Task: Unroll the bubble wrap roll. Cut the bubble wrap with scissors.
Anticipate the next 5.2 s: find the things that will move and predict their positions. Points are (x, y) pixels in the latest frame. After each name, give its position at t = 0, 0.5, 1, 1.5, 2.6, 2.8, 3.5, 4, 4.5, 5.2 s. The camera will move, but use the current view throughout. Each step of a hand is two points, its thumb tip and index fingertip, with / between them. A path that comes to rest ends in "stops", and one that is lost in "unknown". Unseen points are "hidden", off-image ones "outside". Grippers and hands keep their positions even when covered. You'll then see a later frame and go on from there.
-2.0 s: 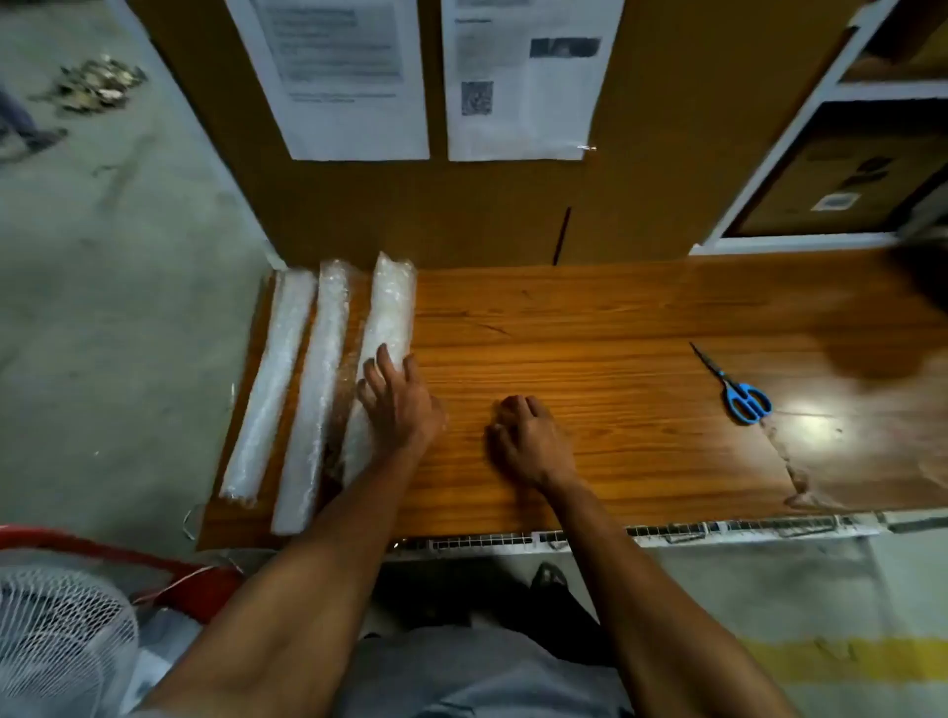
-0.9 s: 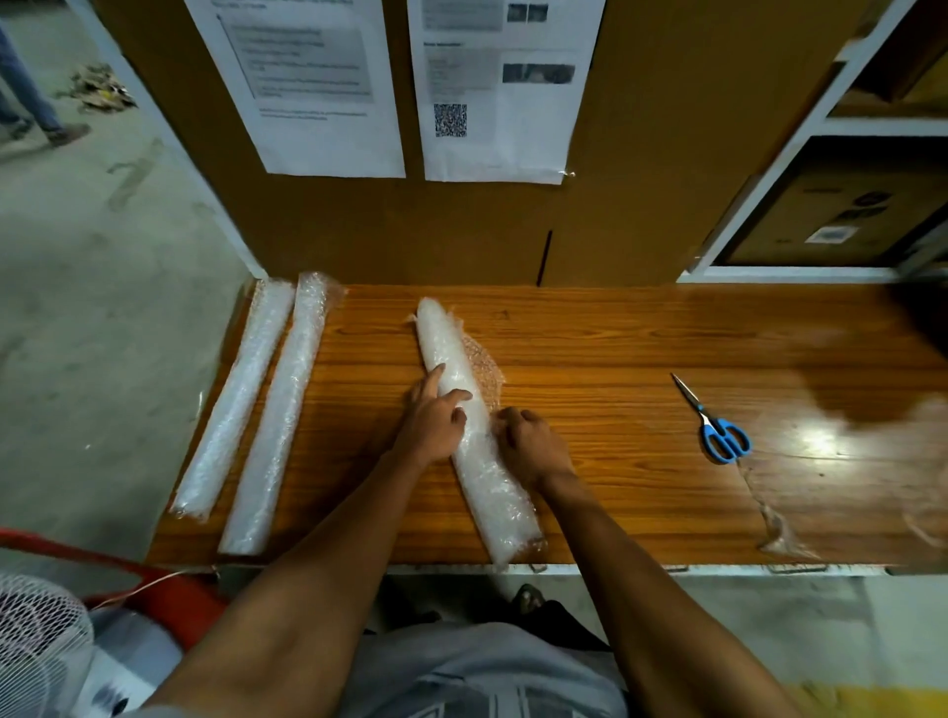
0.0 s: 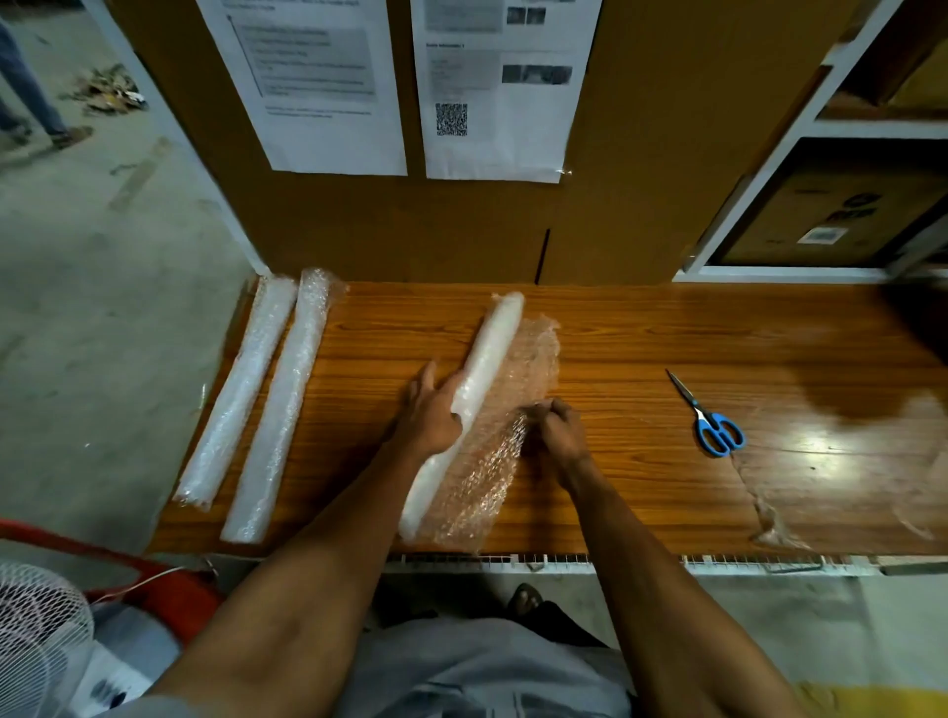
white bubble wrap roll: (465, 409) (469, 404) (443, 387) (451, 382) (446, 379) (448, 381) (437, 376) stops
blue-handled scissors: (707, 419) (707, 419) (707, 419) (707, 419) (707, 419) (707, 419) (707, 419) (707, 419) (694, 415) (590, 418)
left hand: (451, 419)/(464, 376) (482, 441)/(488, 405) (466, 407)/(455, 370) (458, 413)/(459, 374) (433, 409)/(444, 367) (450, 406)/(444, 367) (447, 423)/(438, 384) (556, 431)/(563, 402) (577, 429)/(587, 396) (567, 413)/(578, 418)
right hand: (525, 414)/(526, 417) (545, 423)/(558, 404) (552, 412)/(569, 375) (555, 385)/(576, 359) (542, 412)/(556, 378) (539, 421)/(562, 387) (569, 440)/(593, 409) (668, 428)/(679, 409) (689, 428)/(702, 413) (601, 392)/(588, 389)

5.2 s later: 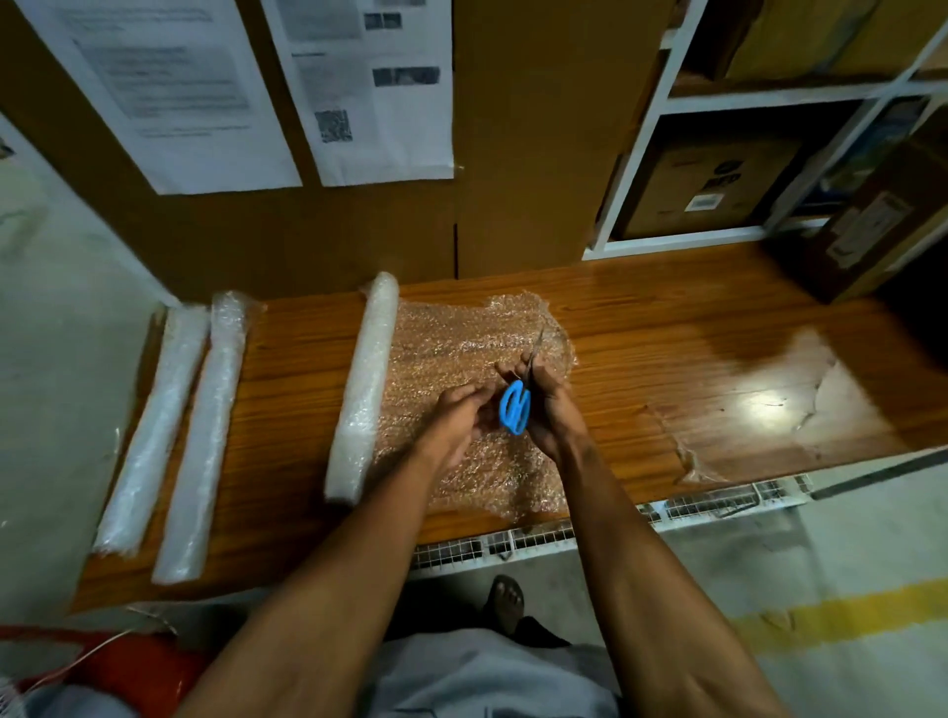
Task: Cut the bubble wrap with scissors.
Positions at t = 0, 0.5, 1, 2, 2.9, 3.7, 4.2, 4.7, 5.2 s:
blue-handled scissors: (520, 394) (482, 409) (437, 455) (404, 549) (407, 541) (414, 533) (419, 519) (420, 516) (420, 511)
left hand: (493, 390)/(504, 394) (484, 418)/(496, 424) (452, 463)/(453, 465) (409, 562)/(424, 578) (420, 549)/(423, 558) (426, 547)/(429, 557) (429, 528)/(432, 538) stops

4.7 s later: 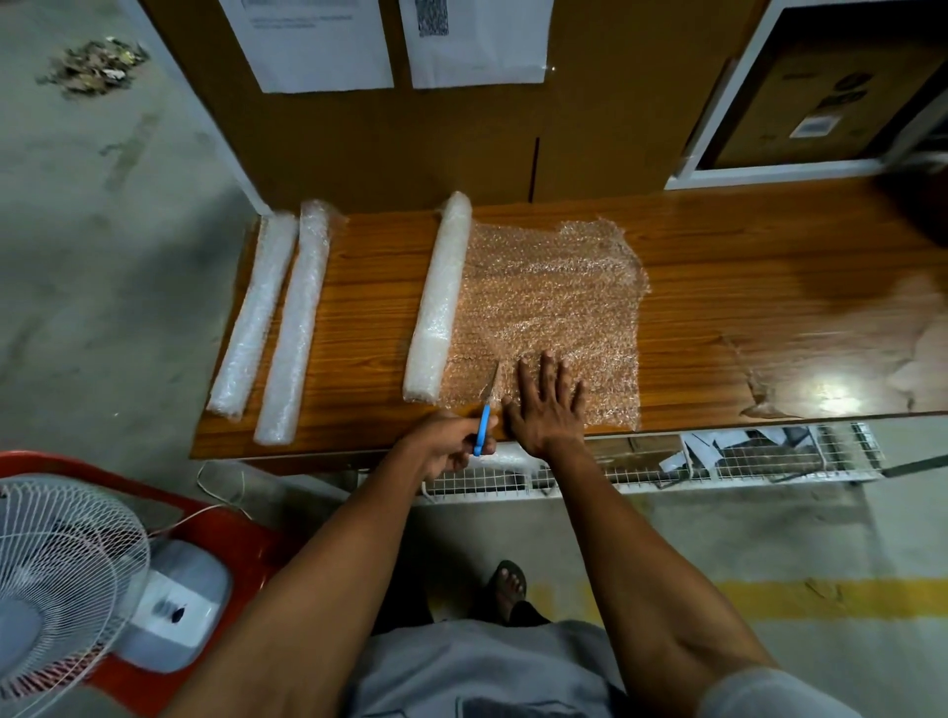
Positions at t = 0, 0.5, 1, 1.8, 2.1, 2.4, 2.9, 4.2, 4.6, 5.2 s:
blue-handled scissors: (486, 410) (486, 406) (486, 397) (497, 387) (491, 387) (497, 385) (503, 378) (509, 360) (510, 351) (517, 343)
left hand: (494, 422)/(494, 431) (496, 417)/(495, 432) (499, 404)/(497, 423) (521, 380)/(508, 397) (514, 397)/(504, 401) (516, 399)/(510, 403) (525, 388)/(518, 404) (519, 363)/(524, 375) (523, 360)/(523, 372) (527, 356)/(533, 365)
right hand: (508, 397)/(527, 359) (508, 397)/(526, 360) (509, 397)/(528, 360) (515, 376)/(522, 343) (515, 373)/(523, 342) (516, 378)/(526, 341) (512, 379)/(529, 341) (525, 366)/(537, 331) (530, 353)/(544, 318) (529, 356)/(545, 320)

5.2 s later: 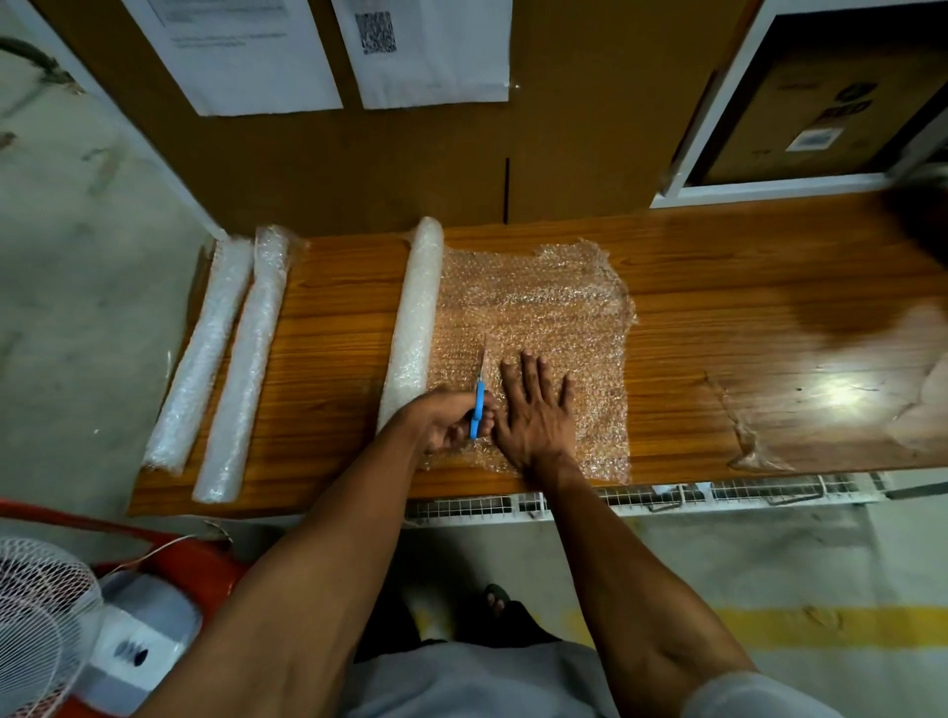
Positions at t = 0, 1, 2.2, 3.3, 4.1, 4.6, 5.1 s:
blue-handled scissors: (480, 389) (480, 370) (487, 356) (493, 337) (501, 318) (497, 317) (504, 310)
left hand: (490, 403)/(497, 415) (485, 381)/(494, 388) (499, 372)/(497, 380) (506, 349)/(504, 356) (514, 319)/(518, 332) (509, 329)/(510, 339) (513, 320)/(519, 330)
right hand: (494, 401)/(513, 360) (499, 402)/(516, 361) (521, 365)/(534, 330) (533, 347)/(549, 312) (532, 341)/(546, 308) (532, 332)/(548, 297) (532, 333)/(548, 298)

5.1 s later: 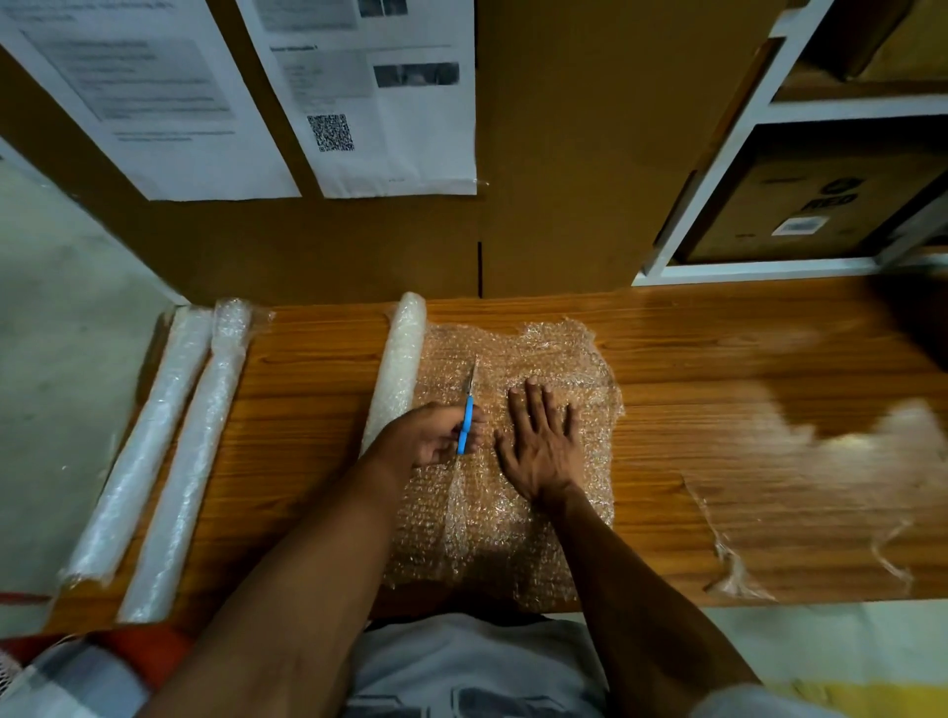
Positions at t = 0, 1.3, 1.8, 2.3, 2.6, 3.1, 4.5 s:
blue-handled scissors: (470, 406) (473, 386) (477, 369) (479, 364) (476, 363) (465, 349) (488, 404)
left hand: (479, 417)/(485, 429) (490, 391)/(489, 406) (490, 382)/(491, 392) (497, 371)/(496, 384) (495, 372)/(490, 380) (484, 366)/(479, 371) (470, 430)/(463, 406)
right hand: (500, 430)/(519, 389) (496, 415)/(513, 373) (494, 415)/(514, 373) (494, 414)/(514, 372) (494, 413)/(513, 372) (496, 414)/(514, 372) (490, 402)/(488, 406)

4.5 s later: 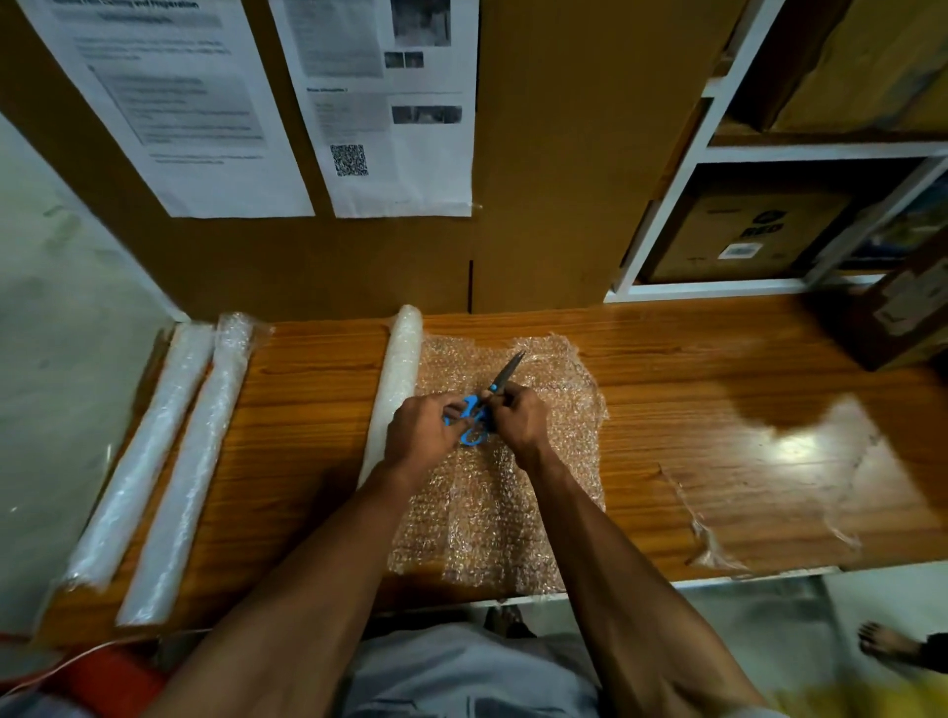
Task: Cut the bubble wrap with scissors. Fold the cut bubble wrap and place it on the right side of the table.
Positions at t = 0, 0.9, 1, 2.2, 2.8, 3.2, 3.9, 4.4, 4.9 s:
blue-handled scissors: (483, 401) (441, 416) stops
clear bubble wrap sheet: (526, 459) (522, 463) (522, 464) (532, 455) (540, 400) (542, 405) (624, 408) (699, 414) (704, 387)
left hand: (469, 423)/(462, 402) (482, 437)/(488, 419) (482, 443)/(490, 423) (488, 420)/(496, 409) (505, 346)/(490, 346) (497, 342)/(472, 343) (603, 367)/(573, 351) (698, 373)/(662, 355) (704, 340)/(673, 326)
right hand: (486, 398)/(483, 403) (549, 453)/(555, 425) (552, 453)/(558, 432) (576, 429)/(575, 420) (617, 359)/(609, 384) (597, 398)/(597, 403) (707, 409)/(708, 388) (805, 392)/(803, 376) (788, 342)/(790, 330)

